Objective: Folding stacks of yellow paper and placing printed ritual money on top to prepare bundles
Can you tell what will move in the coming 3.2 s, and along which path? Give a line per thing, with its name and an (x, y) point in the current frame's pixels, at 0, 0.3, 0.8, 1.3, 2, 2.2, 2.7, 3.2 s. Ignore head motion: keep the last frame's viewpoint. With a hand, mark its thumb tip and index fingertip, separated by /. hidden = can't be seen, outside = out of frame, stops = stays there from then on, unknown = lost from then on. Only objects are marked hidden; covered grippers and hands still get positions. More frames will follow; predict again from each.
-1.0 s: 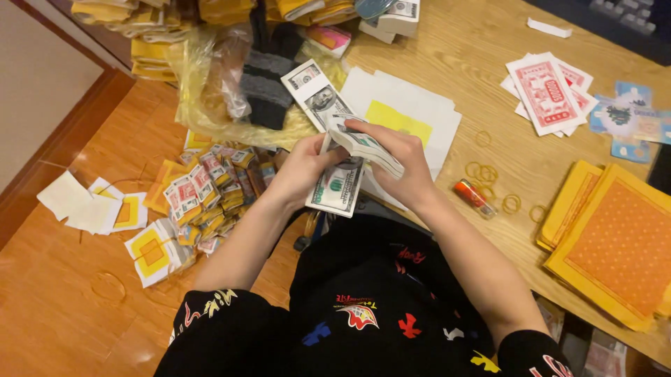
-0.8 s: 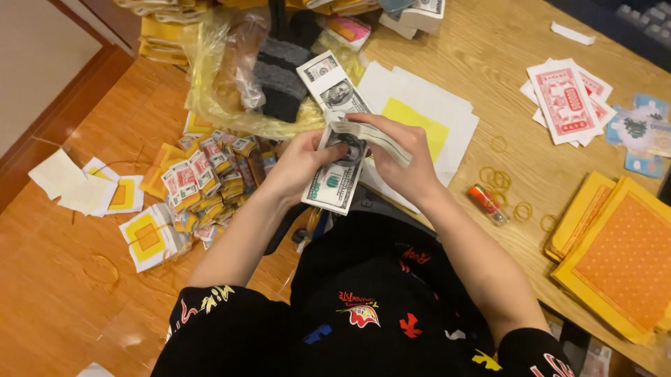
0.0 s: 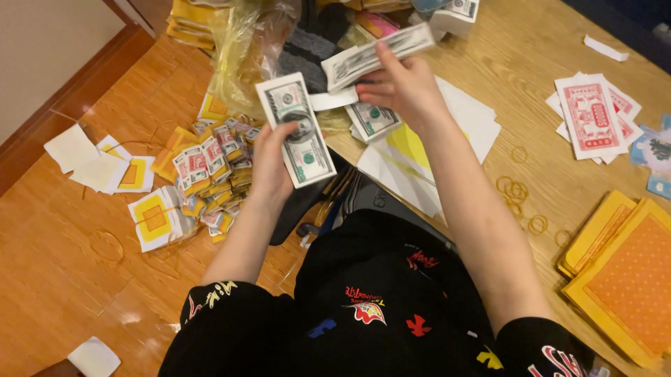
stack of imitation $100 bills, portrait side showing: (296, 130) (331, 135) (294, 137) (370, 151) (498, 197) (466, 158) (518, 196) (535, 186)
small red-orange lighter: (502, 215) (502, 215) (502, 215) (502, 215) (502, 215) (498, 213) (530, 218) (519, 202)
white paper band: (333, 99) (333, 130) (331, 190) (329, 264) hidden hidden hidden hidden
left hand: (298, 127)/(297, 116) (334, 133)/(334, 116) (305, 115)/(300, 110) (364, 156)/(348, 147) (508, 208)/(522, 221) (479, 169)/(500, 147) (494, 156)/(553, 190) (506, 166)/(546, 165)
right hand: (377, 47)/(367, 59) (376, 104)/(372, 66) (375, 116)/(374, 109) (429, 174)/(416, 133) (570, 192)/(580, 167) (499, 229)/(511, 210) (533, 230)/(546, 210) (518, 209)/(533, 197)

